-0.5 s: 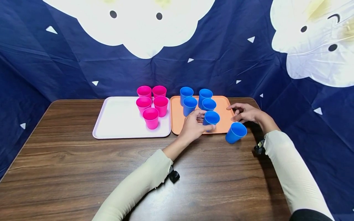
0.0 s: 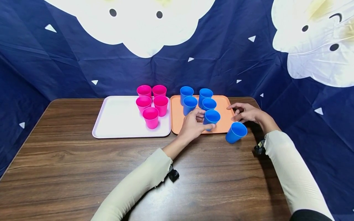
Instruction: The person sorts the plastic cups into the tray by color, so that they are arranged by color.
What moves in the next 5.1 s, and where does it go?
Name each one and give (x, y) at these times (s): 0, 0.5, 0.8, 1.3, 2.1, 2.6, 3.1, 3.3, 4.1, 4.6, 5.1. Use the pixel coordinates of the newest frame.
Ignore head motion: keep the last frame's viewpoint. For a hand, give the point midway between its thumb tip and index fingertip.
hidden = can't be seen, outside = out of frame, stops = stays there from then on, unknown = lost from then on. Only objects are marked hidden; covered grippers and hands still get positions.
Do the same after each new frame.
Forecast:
blue plastic cup: (236, 133) (236, 133) (236, 133) (236, 133) (236, 133) (238, 133) (232, 138) (229, 139) (210, 125) (197, 117) (193, 118)
left hand: (206, 119) (203, 121) (206, 125) (221, 139) (232, 136) (234, 134) (229, 139) (226, 140) (205, 126) (192, 117) (188, 118)

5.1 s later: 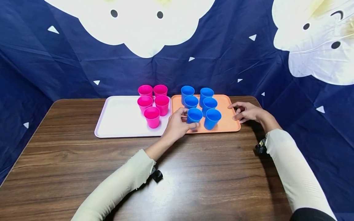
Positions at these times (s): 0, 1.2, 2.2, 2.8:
left hand: (189, 117) (186, 119) (182, 123) (180, 127)

